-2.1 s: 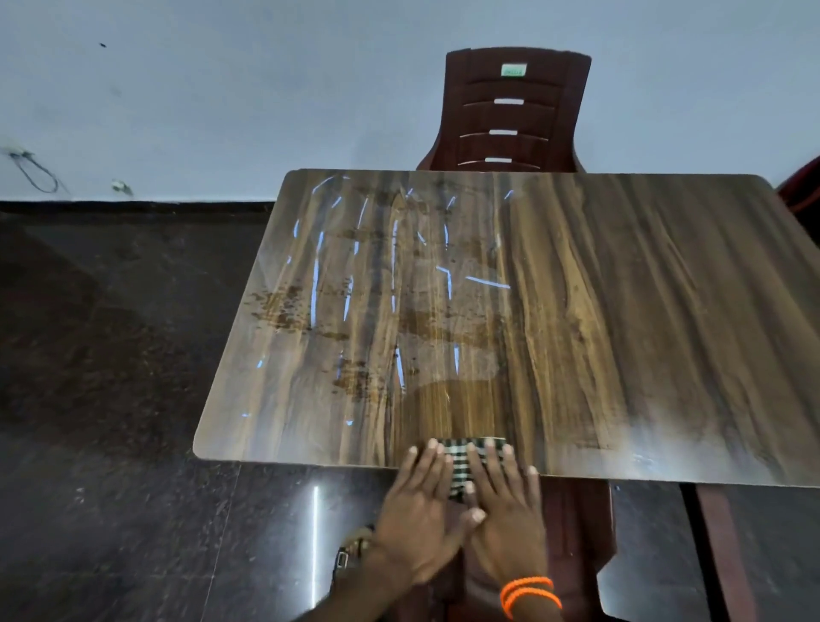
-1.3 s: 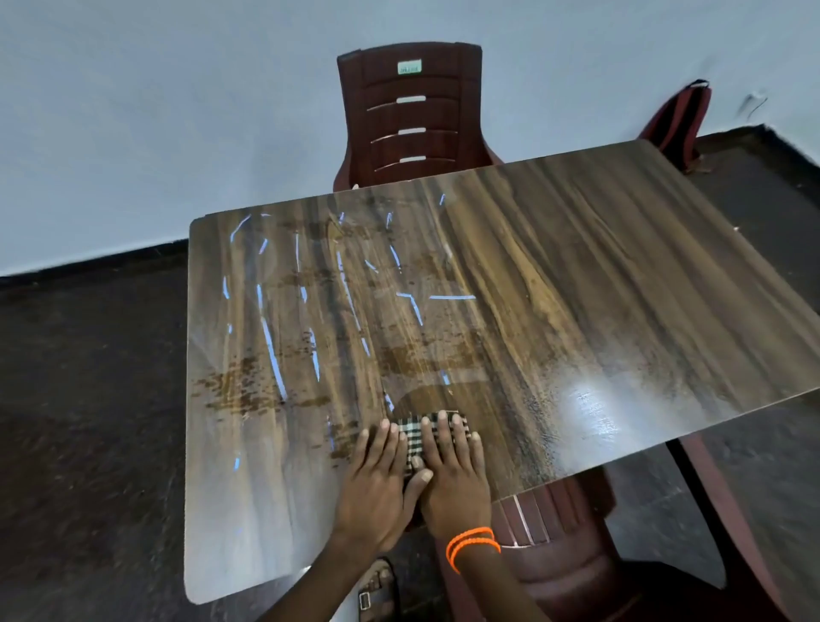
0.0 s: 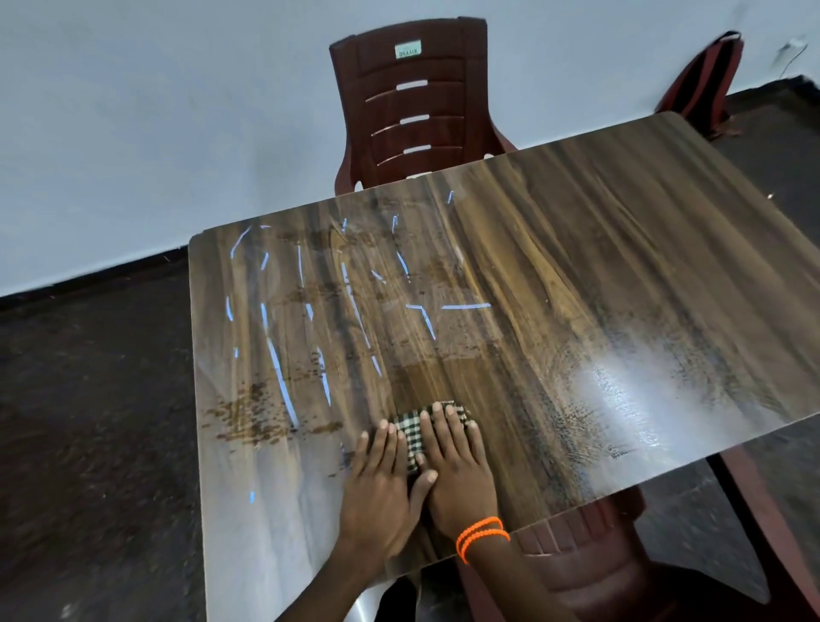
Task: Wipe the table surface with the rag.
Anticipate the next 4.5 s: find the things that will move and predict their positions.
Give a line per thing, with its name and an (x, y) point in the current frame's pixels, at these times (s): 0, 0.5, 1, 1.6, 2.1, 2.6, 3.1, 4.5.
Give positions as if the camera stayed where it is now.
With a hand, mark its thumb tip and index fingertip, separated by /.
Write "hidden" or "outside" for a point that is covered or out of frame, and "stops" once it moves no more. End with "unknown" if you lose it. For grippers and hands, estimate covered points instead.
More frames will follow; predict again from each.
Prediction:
black and white checkered rag: (419, 437) (511, 371) (429, 341) (491, 360) (432, 304) (444, 360) (446, 271) (380, 272)
left hand: (430, 470)/(396, 440) (517, 392)/(493, 359) (431, 357)/(405, 335) (499, 380)/(482, 355) (430, 317)/(413, 299) (444, 380)/(428, 359) (443, 277)/(430, 262) (373, 284)/(363, 275)
right hand: (425, 460)/(431, 415) (517, 397)/(527, 360) (432, 361)/(441, 327) (498, 386)/(505, 349) (435, 325)/(444, 295) (451, 381)/(454, 345) (449, 285)/(459, 263) (385, 289)/(389, 259)

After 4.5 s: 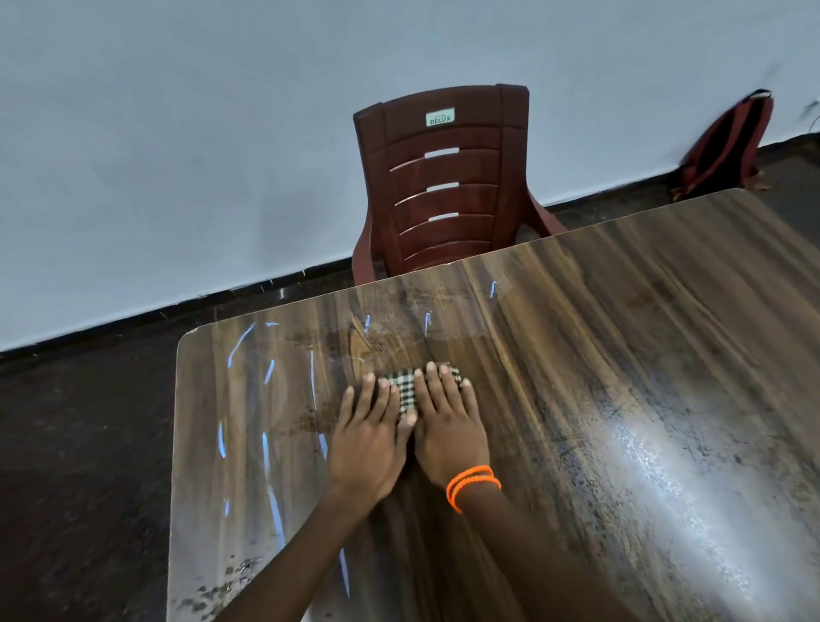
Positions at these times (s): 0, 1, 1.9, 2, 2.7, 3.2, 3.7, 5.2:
black and white checkered rag: (413, 394) (394, 357) (458, 278) (440, 283) (468, 314) (511, 250) (420, 272) (316, 424)
left hand: (406, 417)/(390, 395) (383, 377)/(371, 360) (453, 289)/(443, 274) (432, 299)/(421, 285) (468, 323)/(452, 307) (509, 258)/(497, 242) (416, 282)/(404, 267) (307, 447)/(294, 430)
right hand: (419, 417)/(423, 375) (398, 378)/(403, 342) (464, 288)/(471, 263) (444, 293)/(450, 269) (473, 334)/(480, 306) (516, 262)/(526, 235) (424, 282)/(429, 253) (329, 455)/(326, 408)

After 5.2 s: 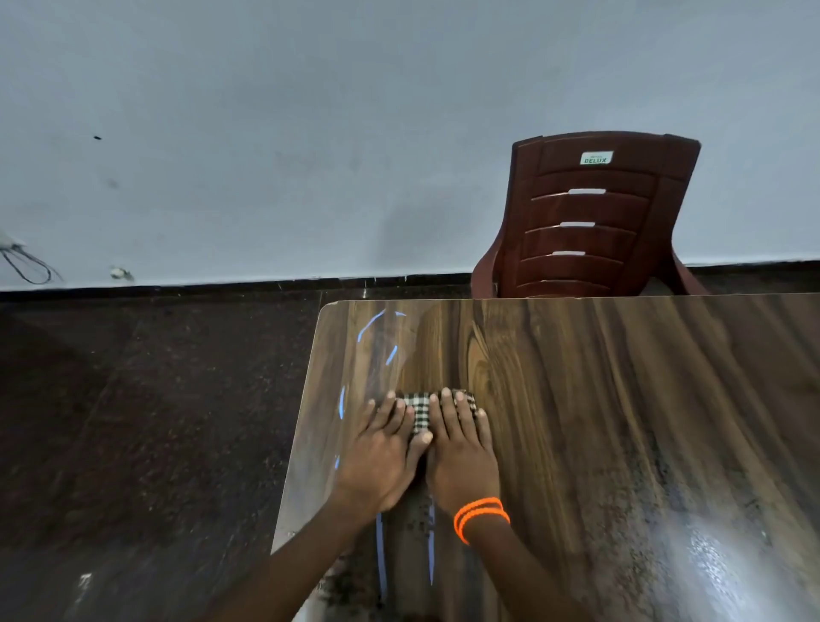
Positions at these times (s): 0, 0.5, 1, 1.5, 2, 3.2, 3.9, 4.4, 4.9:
black and white checkered rag: (428, 414) (482, 431) (432, 514) (447, 481) outside outside outside outside outside
left hand: (422, 431)/(406, 414) (481, 451)/(459, 427) (428, 545)/(409, 512) (441, 509)/(422, 482) outside outside outside outside outside
right hand: (433, 447)/(438, 403) (490, 459)/(498, 417) (441, 556)/(447, 495) (454, 509)/(466, 463) outside/(483, 617) outside outside outside outside

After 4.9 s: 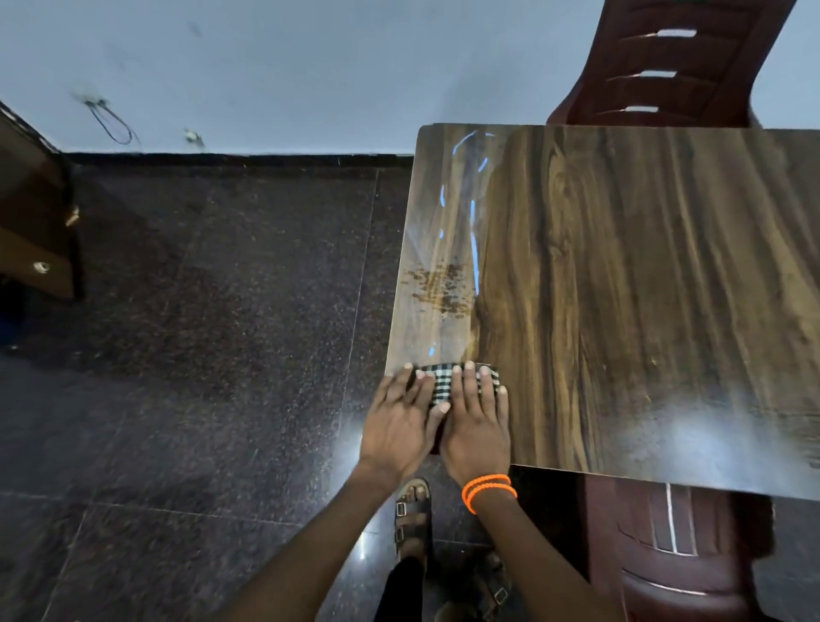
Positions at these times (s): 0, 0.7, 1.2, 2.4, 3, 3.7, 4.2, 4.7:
black and white checkered rag: (448, 386) (465, 401) (409, 384) (464, 348) (418, 326) (416, 273) (477, 263) (429, 261)
left hand: (440, 405)/(426, 382) (469, 429)/(443, 401) (405, 408)/(391, 382) (469, 366)/(446, 346) (421, 340)/(401, 330) (415, 283)/(404, 275) (476, 273)/(465, 262) (425, 272)/(419, 263)
right hand: (454, 414)/(464, 374) (471, 429)/(480, 391) (413, 415)/(421, 372) (469, 375)/(480, 343) (420, 356)/(429, 316) (415, 295)/(425, 266) (477, 284)/(490, 259) (428, 290)/(437, 257)

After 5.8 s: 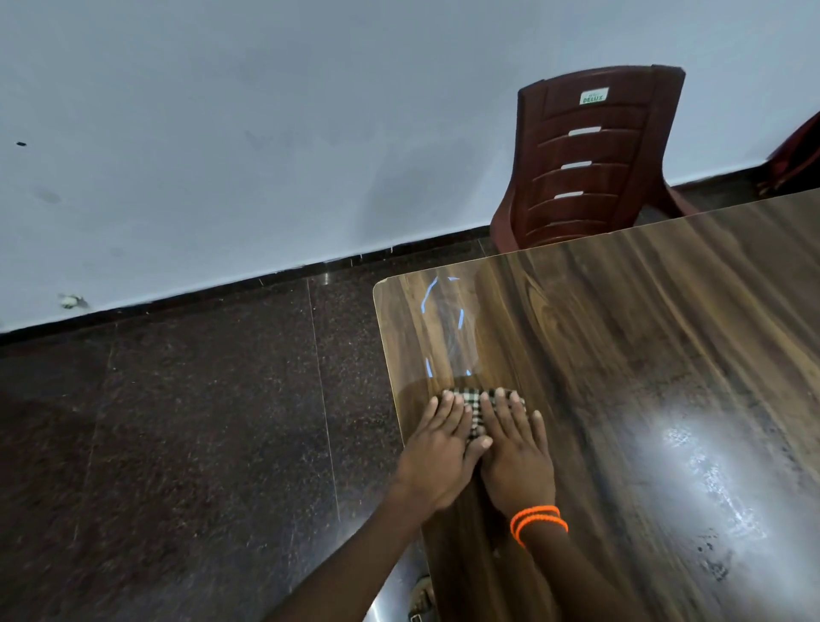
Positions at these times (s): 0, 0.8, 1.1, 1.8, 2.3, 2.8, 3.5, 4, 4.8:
black and white checkered rag: (477, 413) (463, 381) (453, 326) (474, 323) (405, 326) (477, 297) (416, 280) (393, 329) (425, 448)
left hand: (485, 437)/(464, 413) (470, 397)/(453, 381) (455, 337)/(440, 320) (477, 338)/(461, 323) (406, 343)/(393, 329) (484, 308)/(465, 298) (414, 293)/(404, 283) (391, 348)/(381, 331) (419, 477)/(414, 455)
right hand: (488, 445)/(487, 403) (475, 407)/(476, 371) (458, 341)/(460, 317) (481, 344)/(484, 315) (412, 344)/(412, 315) (485, 315)/(488, 288) (422, 291)/(423, 268) (398, 346)/(396, 316) (434, 473)/(424, 438)

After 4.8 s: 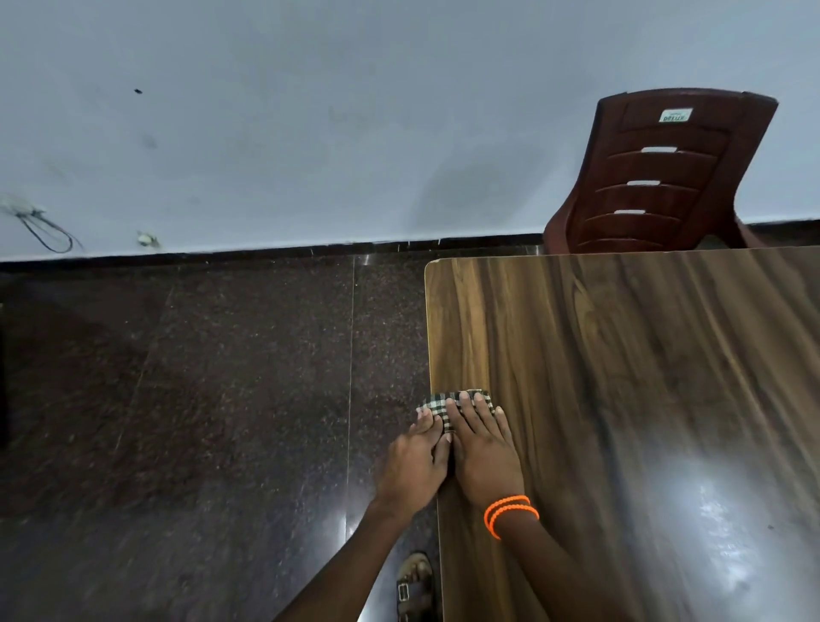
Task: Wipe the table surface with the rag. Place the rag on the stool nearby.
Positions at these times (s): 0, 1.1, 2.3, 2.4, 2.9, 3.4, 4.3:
black and white checkered rag: (452, 414) outside hidden hidden hidden hidden outside
left hand: (444, 437)/(441, 419) outside/(544, 570) unknown
right hand: (457, 439)/(452, 407) outside/(598, 601) unknown

